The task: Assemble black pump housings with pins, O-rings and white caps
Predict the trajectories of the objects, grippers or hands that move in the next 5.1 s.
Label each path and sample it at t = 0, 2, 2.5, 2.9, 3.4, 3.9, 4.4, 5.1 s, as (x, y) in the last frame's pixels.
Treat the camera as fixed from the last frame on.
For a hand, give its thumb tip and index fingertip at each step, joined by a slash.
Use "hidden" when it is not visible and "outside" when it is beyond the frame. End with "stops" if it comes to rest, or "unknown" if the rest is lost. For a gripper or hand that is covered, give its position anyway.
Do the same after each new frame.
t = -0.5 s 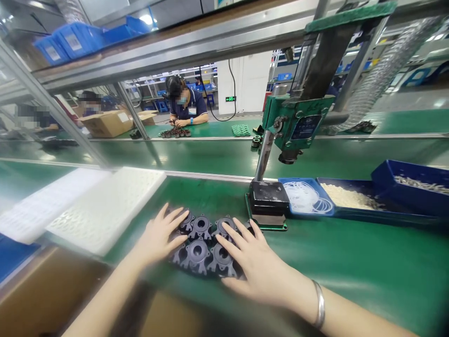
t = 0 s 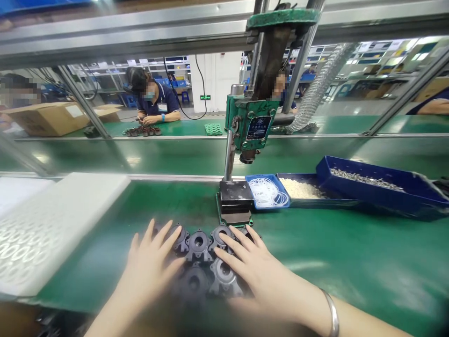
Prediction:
black pump housing: (178, 243) (174, 232) stops
black pump housing: (222, 238) (231, 241) (231, 241) (231, 241) hidden hidden hidden hidden
black pump housing: (246, 238) (255, 240) stops
black pump housing: (195, 282) hidden hidden hidden (204, 263) stops
black pump housing: (224, 273) (232, 268) stops
bunch of white O-rings: hidden (269, 189) (279, 175) (285, 177) (203, 237) (159, 244) (141, 242) (106, 261)
right hand: (213, 306)/(196, 254) (253, 197)/(253, 196) (255, 173)/(258, 178) (260, 175)/(259, 181) (179, 241)/(185, 239) (140, 240)/(150, 243) (127, 245)/(126, 242) (130, 225)/(135, 228)

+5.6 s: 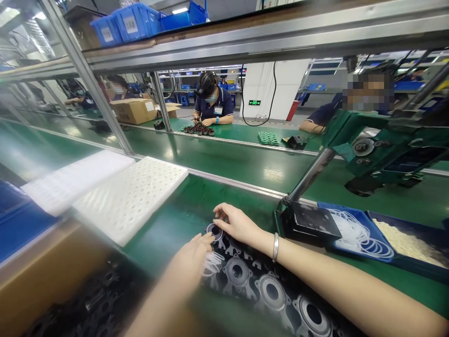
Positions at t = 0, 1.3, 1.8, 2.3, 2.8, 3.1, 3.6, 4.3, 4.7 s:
bunch of white O-rings: (211, 262) (219, 259) (212, 264) (237, 289) (241, 289) (243, 288) (251, 284) (238, 284) (266, 320)
left hand: (181, 259)/(195, 254) (200, 251)/(205, 251) (195, 250)/(195, 252) (213, 272)/(219, 277) (213, 271)/(219, 279) (213, 274)/(220, 278) (224, 270)/(232, 270) (213, 267)/(221, 254) (242, 288)/(251, 284)
right hand: (197, 223)/(195, 217) (213, 251)/(219, 254) (219, 230)/(227, 237) (221, 234)/(220, 230) (236, 245)/(220, 237) (246, 262)/(227, 251) (246, 281)/(246, 281) (250, 244)/(257, 256) (252, 249)/(257, 255)

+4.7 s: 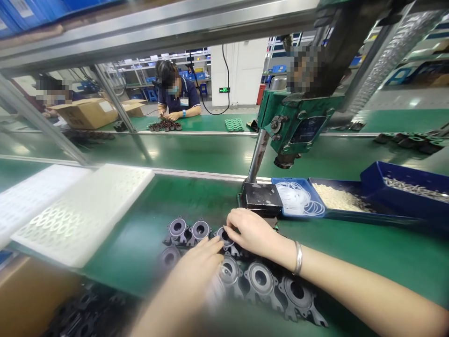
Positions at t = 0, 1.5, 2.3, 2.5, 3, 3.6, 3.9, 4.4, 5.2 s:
bunch of white O-rings: (215, 290) (234, 275) (240, 285) (250, 292) (255, 293) (261, 294) (265, 275) (257, 283) (296, 304)
left hand: (195, 269)/(206, 262) (210, 266)/(221, 263) (216, 268)/(225, 257) (235, 272)/(237, 266) (239, 272)/(238, 272) (233, 273)/(239, 273) (235, 261)/(243, 261) (221, 263)/(244, 246) (264, 284)/(281, 284)
right hand: (210, 230)/(214, 235) (227, 265)/(230, 264) (245, 239)/(248, 245) (247, 240)/(250, 246) (249, 247)/(230, 233) (265, 266)/(244, 252) (266, 274)/(259, 265) (272, 240)/(284, 250) (294, 256)/(273, 241)

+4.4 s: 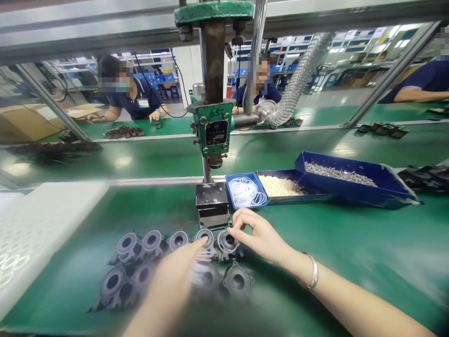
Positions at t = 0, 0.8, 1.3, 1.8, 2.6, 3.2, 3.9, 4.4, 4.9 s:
bunch of white O-rings: (199, 275) (230, 285) (228, 281) (168, 277) (100, 310) outside (104, 324) (81, 325) (106, 313)
white O-ring: (227, 241) (230, 243) (231, 238) (228, 233) (224, 227) stops
white O-ring: hidden hidden hidden hidden (108, 289) (119, 260) (113, 262) stops
left hand: (168, 265)/(189, 243) (205, 275)/(221, 270) (196, 269)/(211, 263) (147, 274)/(160, 268) (71, 323)/(91, 320) outside/(83, 321) (76, 332)/(95, 310) (57, 334)/(76, 313) (89, 326)/(109, 300)
right hand: (210, 232)/(221, 239) (231, 242)/(214, 233) (235, 259)/(215, 247) (146, 271)/(158, 266) (64, 311)/(90, 301) (98, 266)/(101, 266) (113, 271)/(91, 275) (66, 321)/(60, 312) (103, 289)/(127, 287)

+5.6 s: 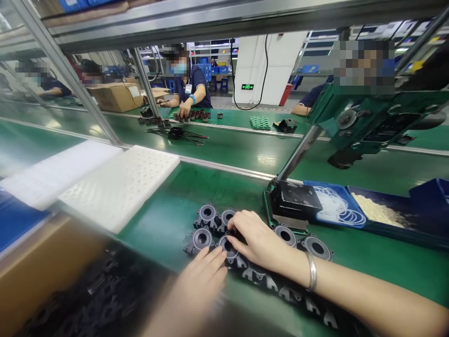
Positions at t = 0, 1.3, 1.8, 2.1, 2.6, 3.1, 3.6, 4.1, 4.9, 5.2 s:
bunch of white O-rings: hidden (225, 306) (237, 263) (247, 277) (269, 306) (245, 318) hidden hidden (287, 311) (297, 309)
white O-ring: hidden hidden hidden hidden (276, 289) (275, 265) (270, 261) (269, 262) (275, 264) (275, 264)
left hand: (201, 282)/(209, 275) (203, 280)/(212, 272) (232, 271)/(231, 262) unknown
right hand: (213, 238)/(213, 236) (247, 307)/(231, 260) unknown

